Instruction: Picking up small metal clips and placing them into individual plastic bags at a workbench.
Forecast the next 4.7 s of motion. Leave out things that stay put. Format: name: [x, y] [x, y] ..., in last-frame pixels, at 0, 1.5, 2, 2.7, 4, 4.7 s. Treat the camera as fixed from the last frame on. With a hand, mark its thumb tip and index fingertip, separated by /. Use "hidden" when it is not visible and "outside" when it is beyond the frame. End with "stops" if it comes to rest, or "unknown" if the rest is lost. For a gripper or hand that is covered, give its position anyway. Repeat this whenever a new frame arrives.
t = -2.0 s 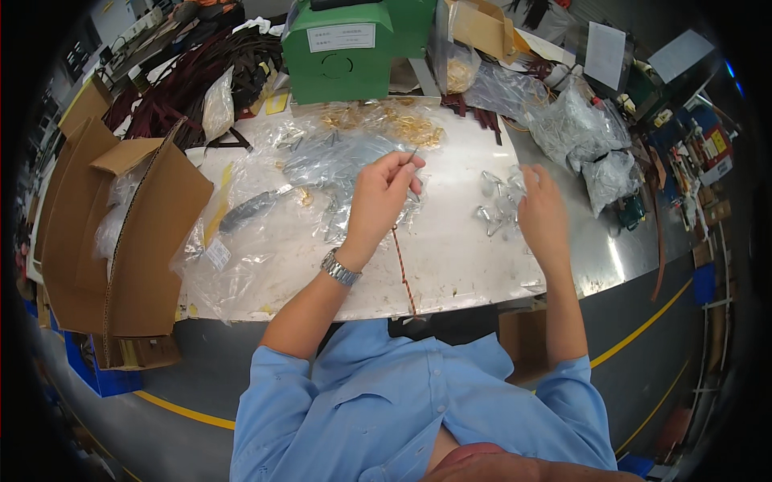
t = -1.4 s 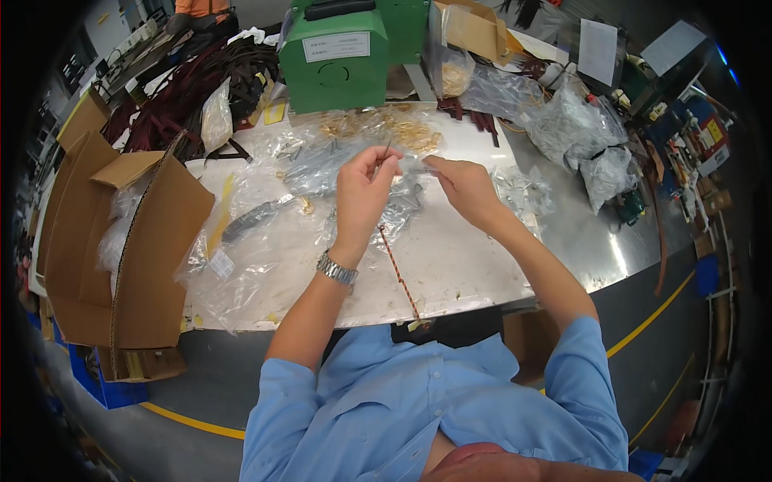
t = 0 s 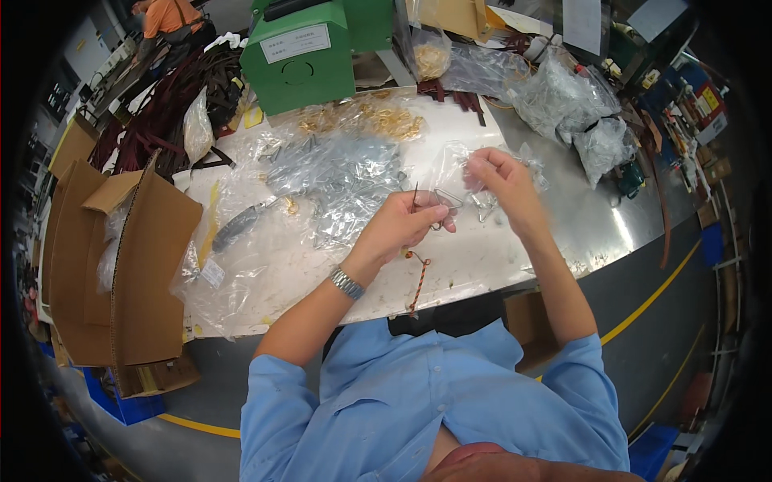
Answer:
small pointed tool on a red braided cord: [413, 202] [405, 204] [416, 209] [421, 215] [432, 252] [424, 223]
triangular metal clip in small clear bag: [449, 193] [446, 204] [450, 211] [444, 245] [462, 254] [506, 197]
left hand: [446, 212]/[451, 214] [430, 195]/[434, 203] [442, 210]/[437, 218] [455, 234]/[452, 229] [455, 254]/[477, 241] [443, 217]/[457, 214]
right hand: [468, 168]/[459, 175] [475, 192]/[453, 195] [458, 207]/[453, 192] [456, 246]/[435, 232] [466, 255]/[458, 266] [506, 200]/[504, 199]

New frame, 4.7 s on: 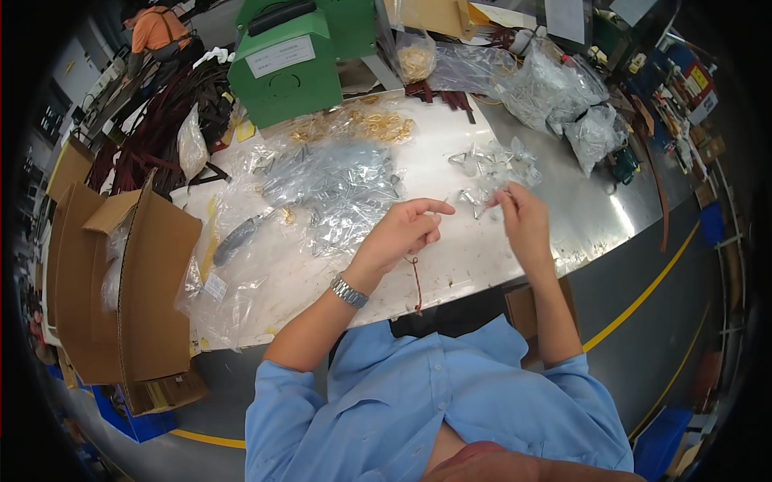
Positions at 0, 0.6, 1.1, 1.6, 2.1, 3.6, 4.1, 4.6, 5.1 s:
small pointed tool on a red braided cord: [420, 224] [324, 157] [366, 175] [382, 180] [392, 187] [423, 217] [424, 221] [410, 201] [409, 207]
triangular metal clip in small clear bag: [501, 193] [560, 201] stops
triangular metal clip in small clear bag: hidden [369, 189] [401, 195] [423, 201] [439, 196] [461, 207] [451, 214] [448, 208] [444, 208]
left hand: [438, 217]/[453, 213] [328, 150]/[340, 145] [383, 170]/[370, 171] [404, 182]/[403, 188] [414, 186]/[419, 190] [446, 218]/[454, 224] [448, 227]/[451, 229] [432, 201]/[441, 201] [431, 204]/[432, 209]
right hand: [500, 196]/[498, 195] [368, 195]/[379, 184] [417, 200]/[419, 196] [450, 193]/[435, 192] [454, 203]/[448, 198] [480, 198]/[475, 202] [468, 198]/[451, 198] [482, 195]/[461, 202] [474, 200]/[453, 205]

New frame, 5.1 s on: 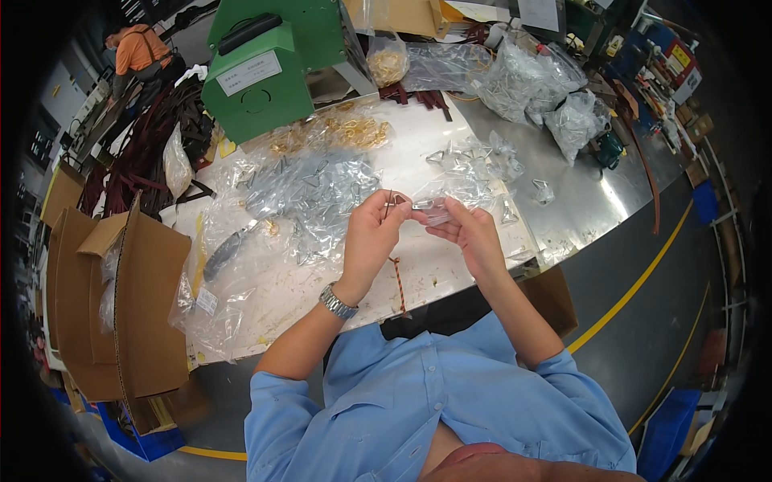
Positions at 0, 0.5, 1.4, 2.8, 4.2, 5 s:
small pointed tool on a red braided cord: [386, 210] [392, 215] [396, 218] [358, 205] [396, 239] [314, 172]
triangular metal clip in small clear bag: [422, 208] [431, 212] [428, 224] [439, 238] [447, 224] hidden
left hand: [407, 205]/[410, 210] [415, 212]/[415, 220] [418, 215]/[423, 228] [389, 203]/[395, 194] [421, 228]/[433, 228] [334, 163]/[339, 155]
right hand: [452, 198]/[432, 204] [452, 201]/[433, 205] [441, 211]/[423, 212] [445, 249]/[437, 261] [451, 215]/[442, 226] [393, 188]/[390, 183]

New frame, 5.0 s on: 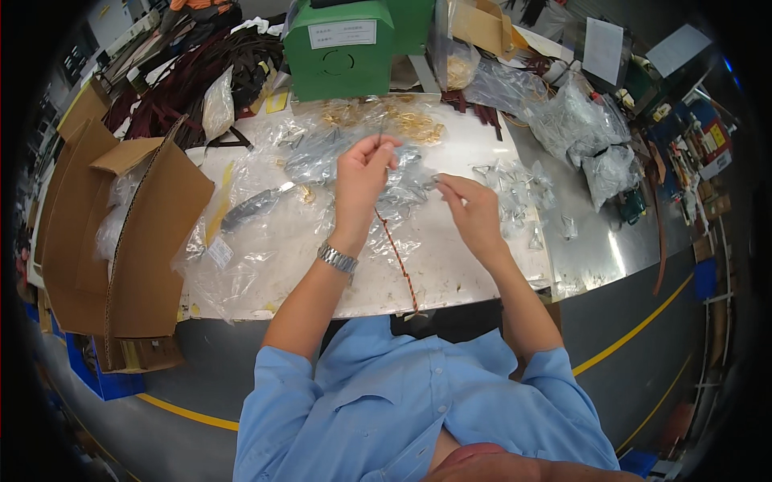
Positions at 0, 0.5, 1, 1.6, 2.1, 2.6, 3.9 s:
small pointed tool on a red braided cord: [374, 151] [430, 193] [445, 215] [448, 219] [438, 205] [433, 216] [446, 225]
triangular metal clip in small clear bag: [423, 186] [470, 207] [480, 212] [467, 217] [467, 212] [466, 218] [463, 243]
left hand: [396, 148]/[402, 142] [452, 202]/[451, 209] [466, 224]/[468, 228] [466, 230]/[465, 238] [460, 214]/[464, 215] [456, 212]/[453, 213] [468, 238]/[471, 237]
right hand: [443, 188]/[440, 183] [491, 200]/[481, 207] [507, 193]/[497, 190] [489, 209]/[469, 207] [511, 208]/[489, 206] [497, 215]/[475, 210] [465, 247]/[455, 223]

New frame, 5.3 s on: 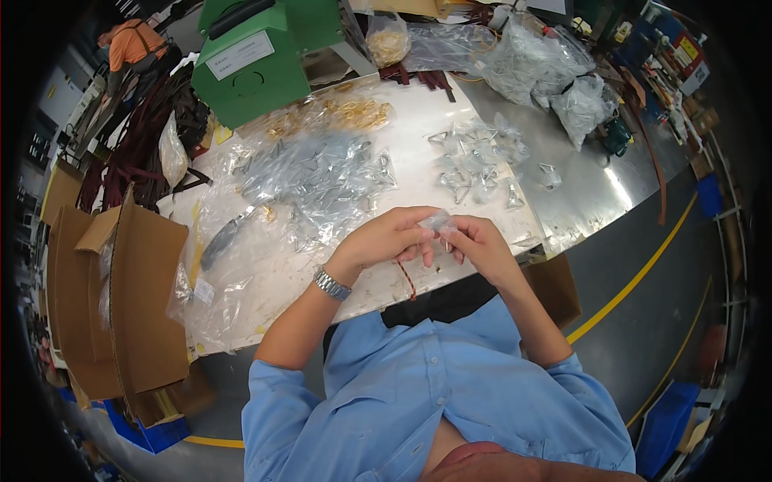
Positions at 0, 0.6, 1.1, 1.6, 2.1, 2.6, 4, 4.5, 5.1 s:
small pointed tool on a red braided cord: [407, 241] [357, 180] [341, 161] [344, 159] [340, 156] [387, 190] [399, 191] [395, 198] [374, 184]
triangular metal clip in small clear bag: [385, 169] [385, 169] [383, 171] [379, 166] [373, 153] [402, 177] [422, 178] stops
left hand: [431, 233]/[450, 223] [380, 173]/[392, 169] [355, 157]/[368, 156] [356, 158]/[369, 157] [353, 156]/[364, 155] [407, 187]/[404, 173] [421, 192]/[427, 194] [421, 194]/[427, 200] [398, 177]/[409, 176]
right hand: [442, 234]/[435, 243] [476, 165]/[482, 146] [406, 177]/[401, 170] [400, 176]/[398, 168] [405, 158]/[403, 153] [426, 178]/[427, 178] [440, 165]/[425, 170] [440, 165]/[424, 170] [451, 168]/[435, 175]

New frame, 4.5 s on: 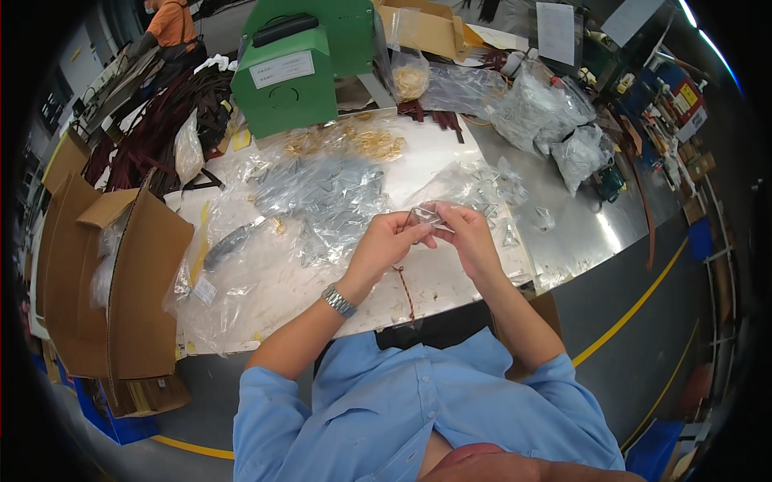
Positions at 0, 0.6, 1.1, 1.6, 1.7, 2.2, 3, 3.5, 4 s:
small pointed tool on a red braided cord: [403, 227] [386, 211] [394, 218] [399, 222] [396, 216] [399, 225] [395, 230] [380, 212] [406, 263]
triangular metal clip in small clear bag: [428, 216] [429, 213] [434, 224] [430, 225] [433, 220] [421, 238] [423, 248] [442, 239] [436, 258]
left hand: [427, 226]/[432, 231] [410, 207]/[418, 207] [416, 216]/[415, 223] [419, 222]/[424, 229] [414, 216]/[420, 222] [417, 232]/[429, 225] [419, 243]/[420, 239] [389, 213]/[399, 207] [426, 263]/[444, 246]
right hand: [448, 201]/[432, 204] [457, 204]/[442, 210] [454, 214]/[435, 211] [441, 218]/[428, 217] [450, 213]/[437, 213] [432, 246]/[420, 252] [434, 250]/[413, 260] [445, 248]/[437, 259] [444, 259]/[438, 259]

